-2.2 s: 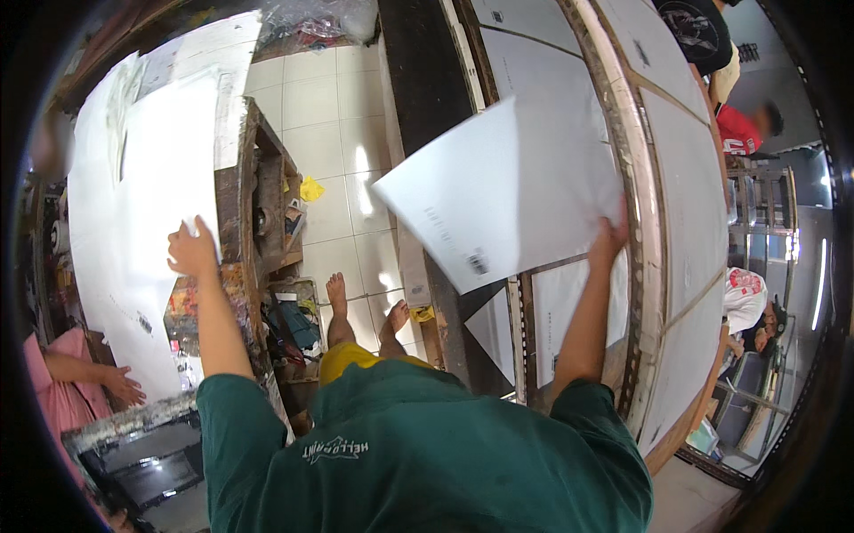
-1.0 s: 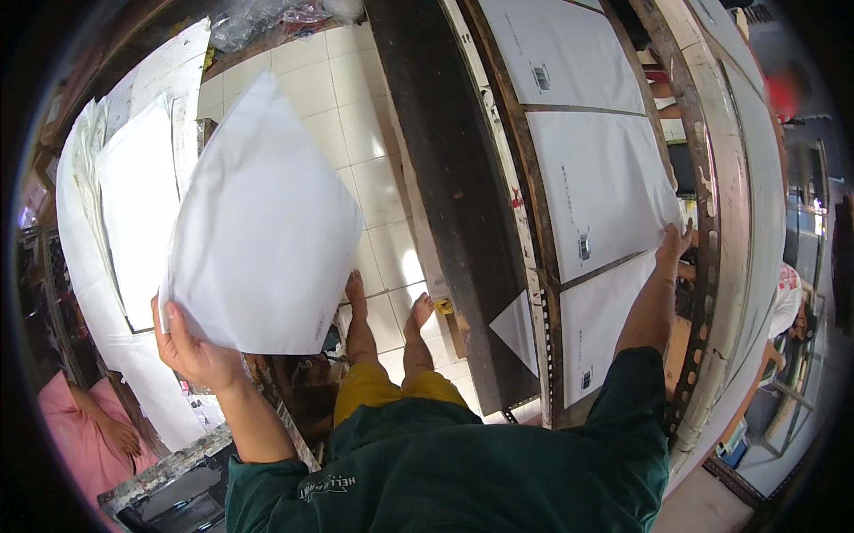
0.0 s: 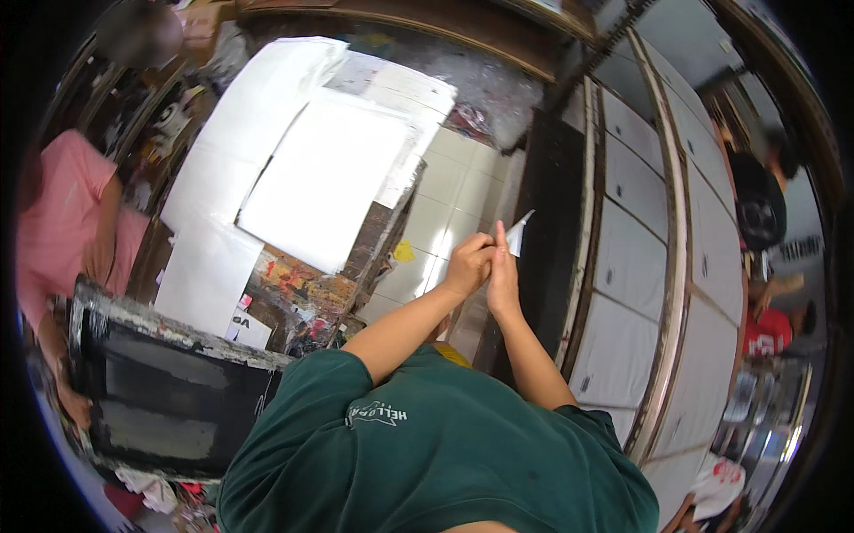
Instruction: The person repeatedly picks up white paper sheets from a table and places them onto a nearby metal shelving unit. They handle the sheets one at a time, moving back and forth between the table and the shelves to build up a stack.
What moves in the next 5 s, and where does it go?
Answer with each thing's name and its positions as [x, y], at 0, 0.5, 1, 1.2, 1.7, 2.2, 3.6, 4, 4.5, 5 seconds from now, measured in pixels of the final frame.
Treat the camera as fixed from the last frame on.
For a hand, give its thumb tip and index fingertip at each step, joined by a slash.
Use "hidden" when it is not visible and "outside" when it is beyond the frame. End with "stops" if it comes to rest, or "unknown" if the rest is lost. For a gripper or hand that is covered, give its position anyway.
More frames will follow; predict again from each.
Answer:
white printed sheet: [515, 235] [498, 167] [507, 189] [518, 185] [598, 164] [626, 255] [626, 247] stops
left hand: [494, 256]/[496, 252] [499, 217]/[492, 199] [420, 232]/[409, 224] [411, 231]/[402, 220] [438, 256]/[434, 248] [459, 274]/[457, 266] [431, 254]/[421, 242] [373, 236]/[362, 237] [342, 250]/[327, 248] [295, 276]/[284, 278]
right hand: [503, 246]/[502, 225] [524, 176]/[529, 160] [559, 169]/[556, 145] [537, 182]/[531, 151] [636, 251]/[649, 234] [666, 321]/[677, 314] [630, 258]/[646, 266] [537, 206]/[543, 190] [508, 243]/[504, 229] [511, 243]/[508, 226]

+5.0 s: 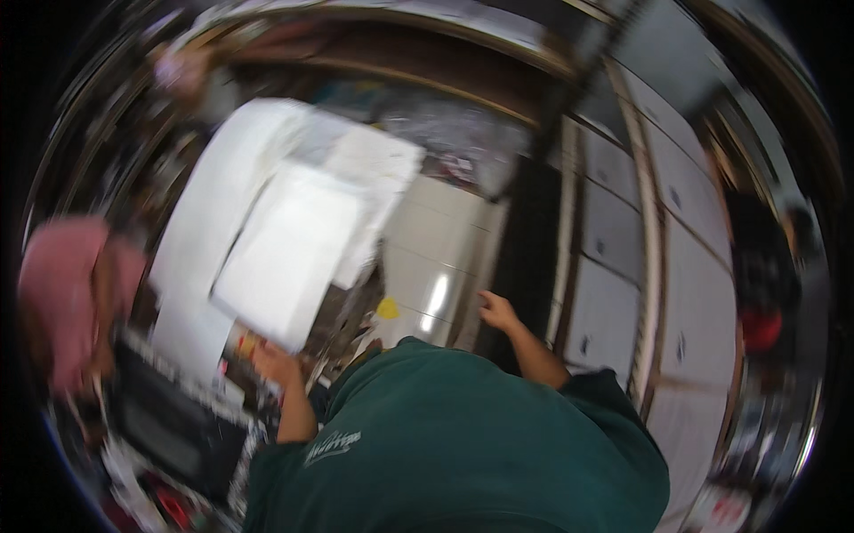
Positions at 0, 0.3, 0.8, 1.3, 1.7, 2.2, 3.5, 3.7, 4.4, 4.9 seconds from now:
left hand: [267, 346]/[259, 346] [265, 341]/[251, 341] [264, 335]/[248, 333] [270, 331]/[255, 328] [276, 325]/[261, 320] [279, 325]/[264, 321] [275, 344]/[257, 342] [272, 341]/[258, 339] stops
right hand: [482, 309]/[480, 292] [498, 300]/[502, 287] [520, 312]/[540, 294] [517, 321]/[527, 306] [513, 324]/[522, 310] stops

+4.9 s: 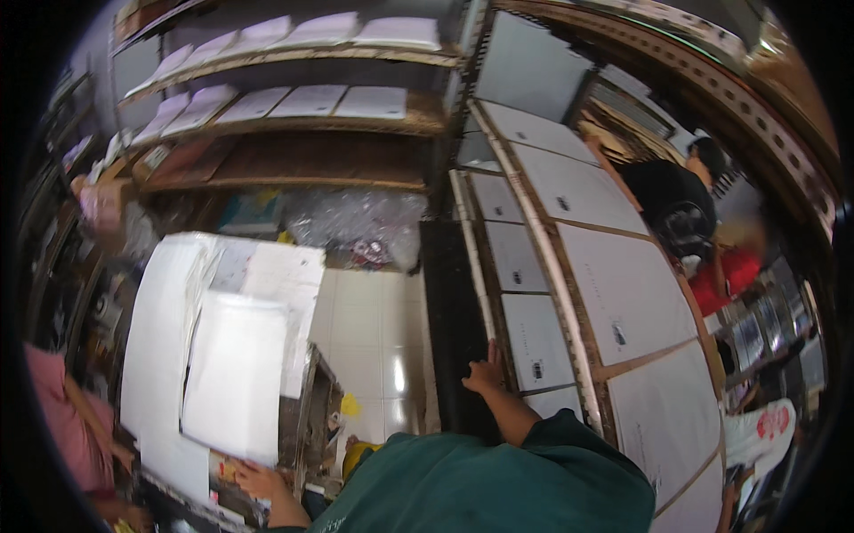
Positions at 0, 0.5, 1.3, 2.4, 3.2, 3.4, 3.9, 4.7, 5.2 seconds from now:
white printed sheet: [173, 460] [173, 460] [173, 460] [164, 370] [332, 190] [366, 191] [439, 217] [417, 239] [397, 236]
left hand: [247, 461]/[233, 461] [251, 460]/[237, 460] [246, 461]/[233, 462] [195, 363]/[200, 353] [330, 236]/[359, 242] [350, 250]/[382, 261] [295, 279]/[303, 282] [275, 331]/[277, 330] unknown
right hand: [466, 381]/[474, 368] [471, 379]/[480, 368] [467, 381]/[477, 367] [404, 314]/[402, 303] [338, 236]/[340, 220] [391, 224]/[391, 202] [455, 230]/[458, 212] [432, 230]/[430, 215] [412, 221]/[409, 206]

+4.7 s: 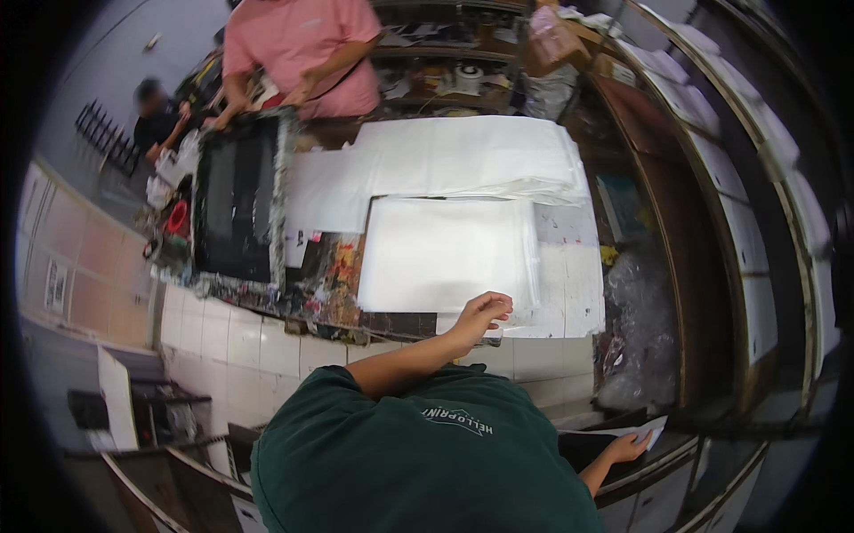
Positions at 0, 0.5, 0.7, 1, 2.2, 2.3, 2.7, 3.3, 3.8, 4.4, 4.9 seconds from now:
white printed sheet: [624, 432] [630, 408] [616, 400] [613, 395] [613, 395] [613, 398] [609, 395] [612, 393] [607, 386] [603, 388] [596, 404]
white printed sheet: [328, 189] [328, 189] [328, 189] [328, 189] [328, 189] [328, 189] [328, 189] [328, 189] [328, 189] [328, 189] [405, 183]
right hand: [637, 437]/[653, 431] [647, 413]/[663, 406] [644, 412]/[660, 405] [639, 415]/[657, 406] [638, 407]/[657, 396] [637, 408]/[655, 397] [637, 408]/[655, 396] [638, 402]/[658, 388] [638, 404]/[661, 387] [636, 411]/[661, 396] [619, 429]/[645, 419]

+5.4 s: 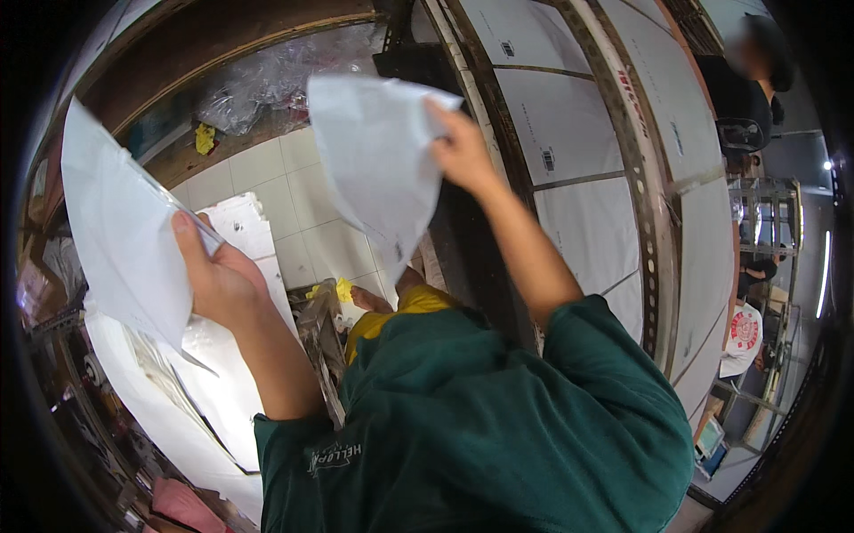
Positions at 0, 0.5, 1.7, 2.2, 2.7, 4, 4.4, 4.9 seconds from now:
white printed sheet: [380, 160] [560, 136] [554, 134] [540, 114] stops
white printed sheet: [127, 227] [296, 83] [324, 72] [405, 21] [313, 85] [287, 56] [299, 67] [350, 12]
white printed sheet: hidden hidden hidden hidden hidden [254, 460] [246, 426] [212, 428]
left hand: [179, 226]/[160, 221] [298, 160]/[290, 139] [282, 164]/[275, 148] [310, 158]/[311, 151] [305, 148]/[333, 127] [267, 348]/[254, 358] [278, 400]/[276, 405] [155, 450]/[149, 442]
right hand: [444, 143]/[436, 101] [627, 158]/[637, 143] [584, 153]/[599, 151] [443, 157]/[447, 135] [287, 142]/[288, 107] outside [303, 8]/outside [442, 14]/outside

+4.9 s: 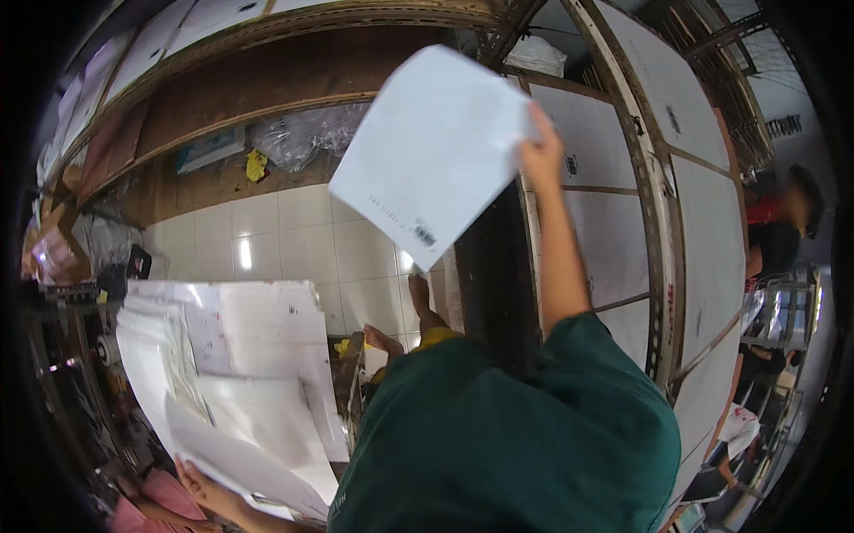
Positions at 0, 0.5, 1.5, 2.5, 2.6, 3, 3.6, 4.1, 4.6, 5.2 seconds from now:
white printed sheet: [430, 149] [586, 150] [580, 159] hidden hidden hidden hidden hidden hidden hidden
white printed sheet: [237, 464] [178, 332] [215, 275] [235, 216] [214, 218] [196, 236] [103, 195] outside outside hidden
white printed sheet: hidden hidden hidden [259, 480] [259, 480] [259, 480] [261, 468] [173, 454] [121, 353] [92, 142]
left hand: [185, 473]/[177, 462] [128, 351]/[122, 334] [138, 312]/[133, 298] [257, 205]/[241, 192] [252, 189]/[243, 180] [194, 203]/[185, 206] [286, 460]/[283, 464] [198, 443]/[206, 445] [130, 380]/[130, 384] [84, 235]/[75, 227]
right hand: [519, 147]/[524, 108] [649, 190]/[658, 181] [617, 174]/[635, 180] [305, 229]/[288, 224] [283, 214]/[265, 210] [233, 163]/[203, 167] [126, 144]/[87, 141] unknown

